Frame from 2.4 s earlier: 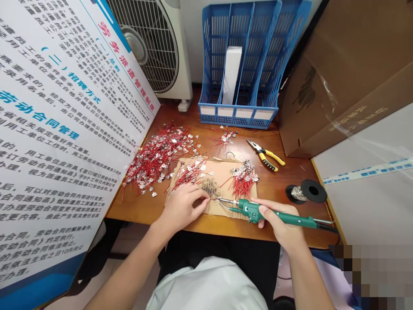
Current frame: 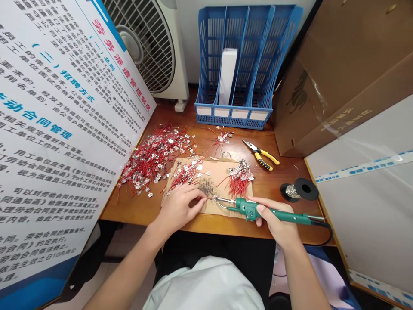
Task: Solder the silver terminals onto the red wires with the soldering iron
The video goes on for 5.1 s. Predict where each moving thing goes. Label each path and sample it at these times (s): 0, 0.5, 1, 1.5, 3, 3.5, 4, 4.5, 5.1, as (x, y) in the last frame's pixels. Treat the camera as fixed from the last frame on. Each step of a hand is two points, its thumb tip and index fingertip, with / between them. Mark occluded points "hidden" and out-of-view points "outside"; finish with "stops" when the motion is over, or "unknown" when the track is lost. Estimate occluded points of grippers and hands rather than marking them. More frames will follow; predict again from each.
green soldering iron: (268, 212) (267, 211) (273, 212) (286, 194) (296, 194) (276, 215) (266, 216) stops
left hand: (203, 197)/(203, 201) (203, 197)/(204, 201) (203, 197)/(204, 201) (198, 199)/(200, 204) (194, 200)/(195, 206) (196, 200)/(199, 205) (200, 200)/(202, 204) stops
right hand: (255, 204)/(246, 199) (255, 204)/(246, 198) (263, 202)/(255, 196) (289, 185)/(276, 178) (291, 186)/(284, 177) (267, 203)/(259, 193) (252, 208)/(245, 203) (252, 211)/(246, 203) (254, 211)/(250, 201)

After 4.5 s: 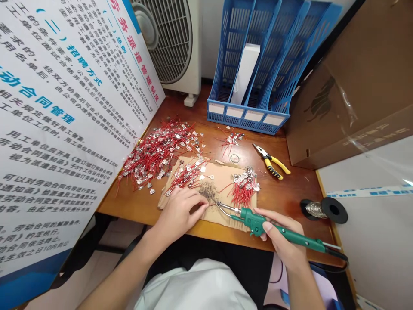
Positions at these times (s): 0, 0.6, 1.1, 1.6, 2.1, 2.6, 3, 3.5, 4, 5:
green soldering iron: (274, 230) (277, 229) (280, 226) (283, 225) (280, 226) (278, 229) (277, 228) (278, 229) (275, 229) (274, 228)
right hand: (260, 221)/(252, 211) (262, 220)/(257, 209) (268, 216)/(263, 207) (271, 214)/(264, 205) (267, 215)/(260, 206) (266, 218)/(258, 209) (264, 218)/(256, 208) (265, 219)/(258, 209) (261, 221)/(255, 210) (259, 219)/(253, 210)

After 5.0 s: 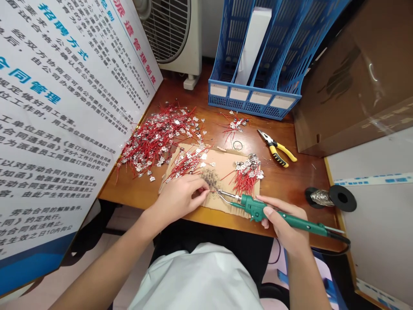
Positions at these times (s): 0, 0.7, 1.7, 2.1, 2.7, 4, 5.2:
green soldering iron: (276, 215) (276, 220) (280, 226) (280, 227) (276, 218) (278, 215) (276, 213)
right hand: (261, 206)/(255, 197) (261, 211)/(253, 202) (260, 217)/(251, 204) (260, 217)/(252, 203) (261, 209)/(254, 201) (263, 206)/(258, 197) (261, 204)/(257, 196)

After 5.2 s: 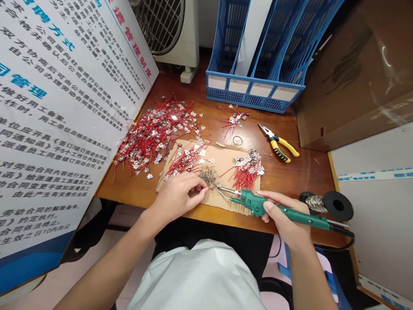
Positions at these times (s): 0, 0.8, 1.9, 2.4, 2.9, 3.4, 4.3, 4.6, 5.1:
green soldering iron: (276, 210) (276, 211) (275, 211) (277, 211) (287, 207) (300, 205) (301, 199) (303, 197) (307, 196)
red wire with silver terminal: (208, 189) (209, 188) (208, 188) (208, 188) (209, 189) (207, 188) (209, 190) (215, 189) (243, 170)
left hand: (204, 187)/(205, 191) (203, 188)/(205, 192) (203, 188)/(205, 192) (203, 188)/(205, 192) (203, 188)/(203, 192) (200, 188)/(201, 193) (204, 187)/(207, 191) (207, 189)/(212, 189) (234, 172)/(237, 170)
right hand: (262, 201)/(257, 192) (260, 202)/(254, 193) (260, 203)/(255, 194) (261, 204)/(255, 195) (273, 198)/(269, 189) (288, 191)/(280, 183) (300, 187)/(287, 179) (304, 187)/(290, 178) (314, 186)/(292, 178)

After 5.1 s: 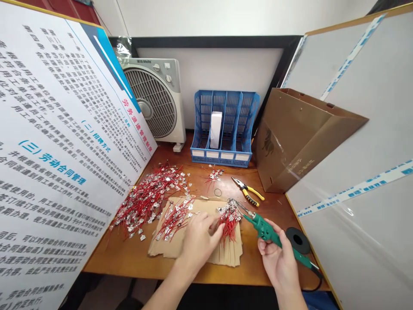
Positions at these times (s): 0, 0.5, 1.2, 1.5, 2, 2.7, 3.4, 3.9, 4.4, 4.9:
green soldering iron: (276, 237) (269, 239) (265, 239) (263, 238) (266, 236) (267, 243) (265, 242) (263, 241) (266, 244) (261, 248)
red wire with silver terminal: hidden hidden (193, 215) (194, 215) (193, 210) (198, 240) (192, 242) (194, 243) (195, 240) (197, 237)
left hand: (218, 222)/(221, 220) (164, 230)/(163, 241) (186, 214)/(189, 215) (190, 215)/(193, 215) (190, 210)/(191, 214) (194, 241)/(199, 244) (183, 246)/(189, 246) (184, 249)/(186, 252) (185, 241)/(186, 247) (191, 242)/(193, 244)
right hand: (277, 227)/(264, 221) (268, 230)/(257, 222) (268, 231)/(258, 225) (268, 230)/(258, 225) (267, 229)/(257, 223) (268, 232)/(256, 224) (266, 234)/(255, 227) (264, 234)/(255, 227) (264, 235)/(254, 228) (254, 241)/(247, 231)

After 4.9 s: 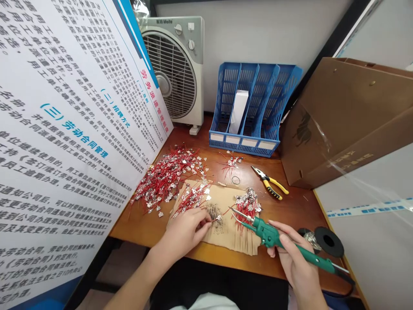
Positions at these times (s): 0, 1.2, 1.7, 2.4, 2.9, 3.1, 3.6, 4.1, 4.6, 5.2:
green soldering iron: (285, 243) (277, 249) stops
right hand: (279, 234)/(269, 223) (265, 240)/(256, 230) (264, 239)/(255, 231) (264, 233)/(254, 228) (264, 235)/(254, 231) stops

